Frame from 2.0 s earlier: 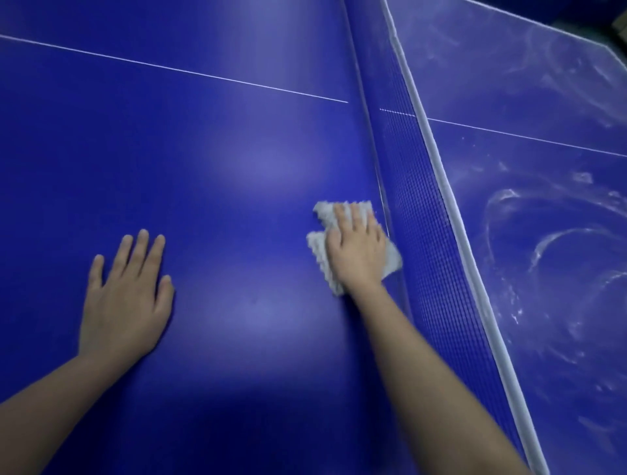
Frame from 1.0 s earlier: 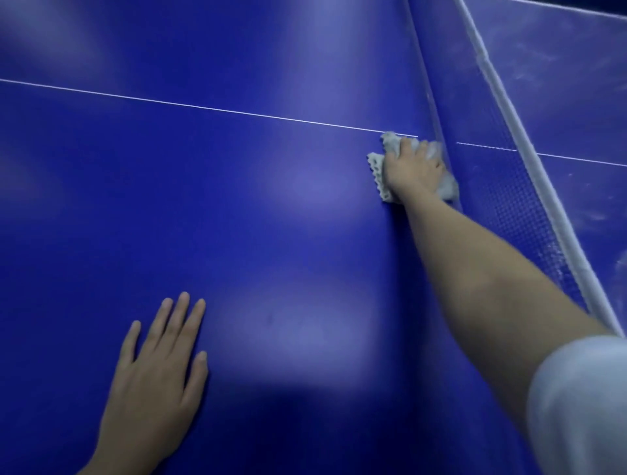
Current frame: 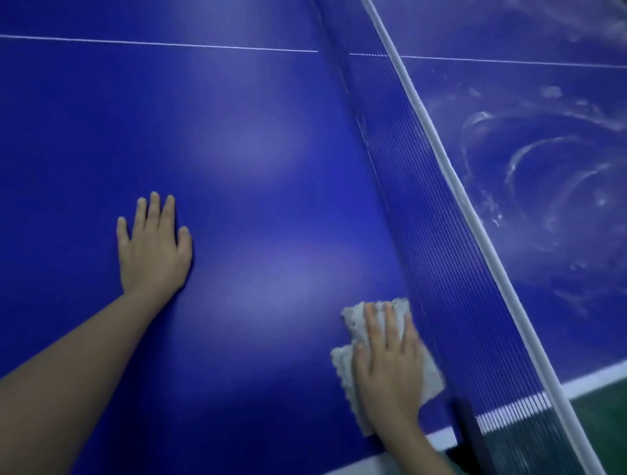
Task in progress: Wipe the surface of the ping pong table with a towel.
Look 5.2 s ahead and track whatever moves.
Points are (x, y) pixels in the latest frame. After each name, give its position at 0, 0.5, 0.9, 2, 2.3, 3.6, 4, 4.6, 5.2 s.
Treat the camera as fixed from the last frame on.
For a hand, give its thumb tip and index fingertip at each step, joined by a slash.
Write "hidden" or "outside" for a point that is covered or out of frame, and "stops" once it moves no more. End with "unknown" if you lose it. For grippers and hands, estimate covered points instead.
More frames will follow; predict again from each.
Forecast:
light grey towel: (386, 363) (414, 394) (214, 470) outside (353, 430) outside outside outside (601, 342)
left hand: (182, 227)/(165, 197) (167, 434)/(180, 385) outside/(27, 463) outside outside outside outside outside (525, 329)/(502, 307)
right hand: (360, 339)/(368, 311) (391, 364)/(404, 331) outside/(171, 441) outside/(149, 461) (336, 403)/(362, 376) outside outside outside (603, 358)/(565, 336)

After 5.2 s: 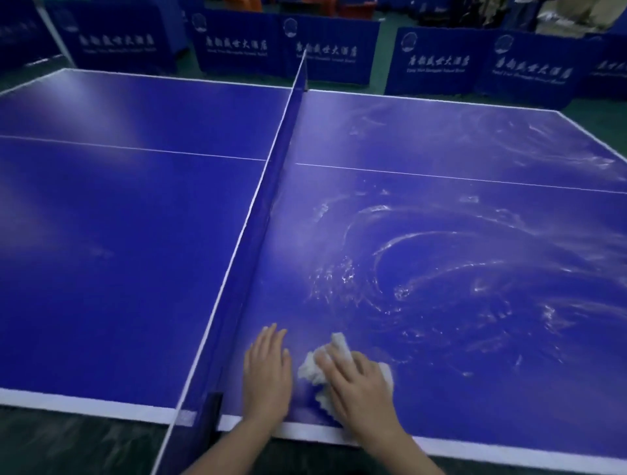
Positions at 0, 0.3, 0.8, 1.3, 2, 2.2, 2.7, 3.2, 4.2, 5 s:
light grey towel: (346, 377) (318, 358) (283, 312) (327, 203) (327, 261) (330, 373) (359, 332) (371, 321) (337, 201) (396, 202)
left hand: (284, 346)/(283, 329) (268, 343)/(260, 334) (268, 342)/(259, 345) (267, 340)/(259, 339) (267, 344)/(257, 338) (267, 354)/(256, 341) (269, 361)/(259, 336) (314, 341)/(313, 321) (306, 266)/(297, 261) (305, 267)/(295, 257)
right hand: (331, 386)/(322, 366) (301, 377)/(286, 357) (269, 326)/(256, 307) (311, 203)/(316, 194) (309, 263)/(307, 245) (318, 388)/(301, 367) (340, 330)/(340, 307) (354, 321)/(348, 298) (325, 201)/(321, 189) (384, 197)/(385, 186)

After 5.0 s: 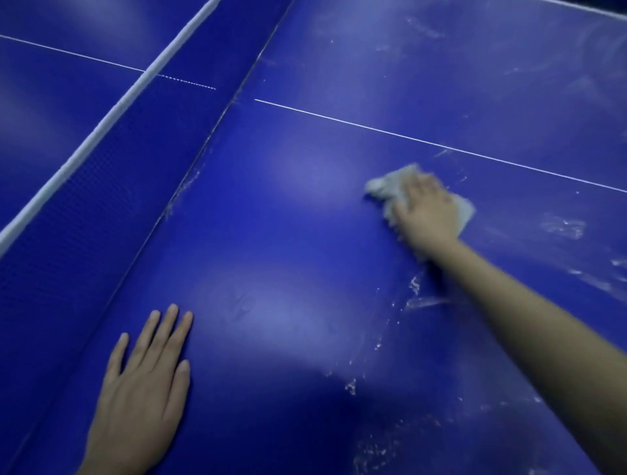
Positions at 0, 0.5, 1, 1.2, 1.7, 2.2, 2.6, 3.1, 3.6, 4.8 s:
light grey towel: (419, 210) (325, 425) (431, 323) outside outside outside outside outside (560, 329) (485, 177)
left hand: (186, 358)/(186, 316) (185, 358)/(182, 313) (185, 358)/(183, 313) (183, 357)/(182, 313) (182, 359)/(180, 312) (182, 361)/(180, 314) (184, 361)/(185, 316) (309, 380)/(311, 335) (382, 362)/(373, 316) (384, 365)/(368, 320)
right hand: (399, 196)/(406, 173) (296, 458)/(282, 389) (402, 314)/(411, 278) outside outside/(396, 430) outside outside outside (533, 314)/(537, 282) (471, 166)/(470, 155)

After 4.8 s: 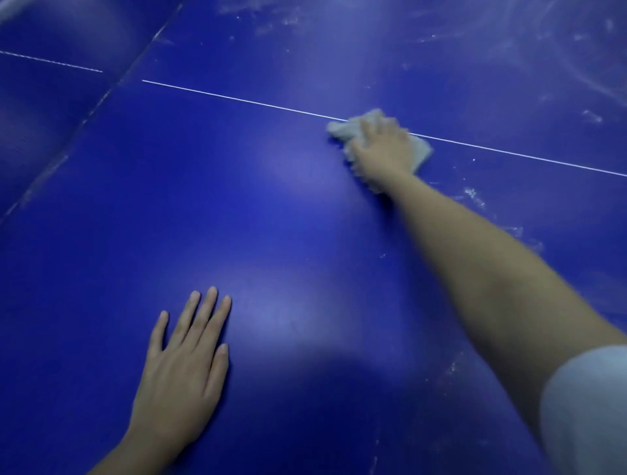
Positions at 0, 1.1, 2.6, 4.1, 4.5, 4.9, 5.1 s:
light grey towel: (379, 149) (521, 186) (439, 398) outside outside hidden hidden
left hand: (222, 343)/(222, 299) (225, 344)/(221, 298) (221, 340)/(221, 295) outside outside unknown
right hand: (358, 137)/(365, 126) (500, 164)/(512, 153) (404, 385)/(419, 339) outside outside unknown

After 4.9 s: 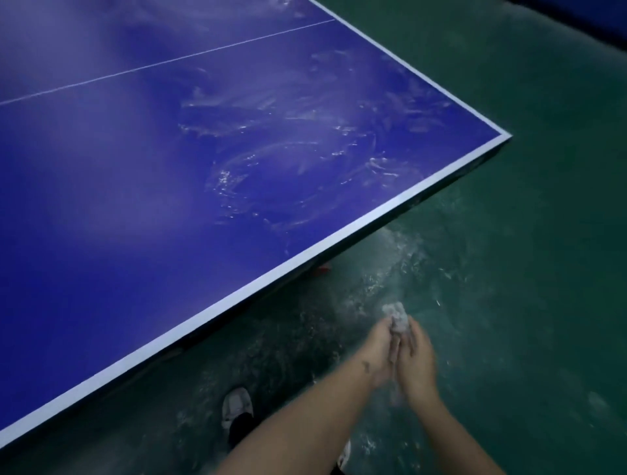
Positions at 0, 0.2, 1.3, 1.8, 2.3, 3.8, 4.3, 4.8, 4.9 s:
light grey towel: (399, 345) (420, 361) (275, 236) (233, 197) (199, 203) (156, 79) (156, 120) (106, 106) (84, 139)
left hand: (395, 324)/(410, 343) (414, 338)/(431, 356) (186, 209)/(195, 208) (140, 217)/(128, 201) (124, 200)/(116, 196) (138, 165)/(129, 165) stops
right hand: (397, 330)/(397, 314) (429, 348)/(421, 332) (260, 242)/(252, 235) (217, 206)/(204, 194) (189, 217)/(173, 208) (137, 84)/(143, 80) (142, 128)/(128, 116) (86, 112)/(80, 101) (73, 150)/(54, 144)

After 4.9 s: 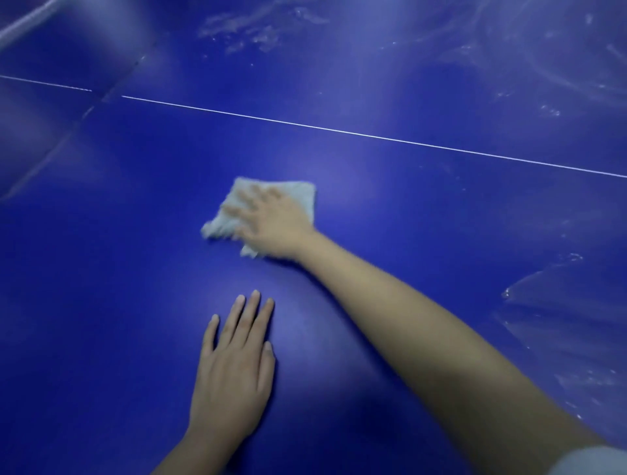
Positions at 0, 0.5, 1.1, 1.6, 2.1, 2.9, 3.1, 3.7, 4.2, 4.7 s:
light grey towel: (264, 215) (570, 241) (578, 304) outside outside outside outside outside (597, 439) (550, 336)
left hand: (265, 341)/(265, 306) (266, 342)/(264, 304) (268, 345)/(264, 301) (260, 353)/(268, 316) outside/(349, 417) outside/(349, 420) outside/(347, 420) (470, 415)/(457, 358) (469, 395)/(456, 343) (499, 409)/(462, 345)
right hand: (237, 229)/(231, 205) (534, 217)/(532, 199) (541, 283)/(537, 253) outside outside outside outside outside (562, 461)/(530, 404) (523, 341)/(502, 298)

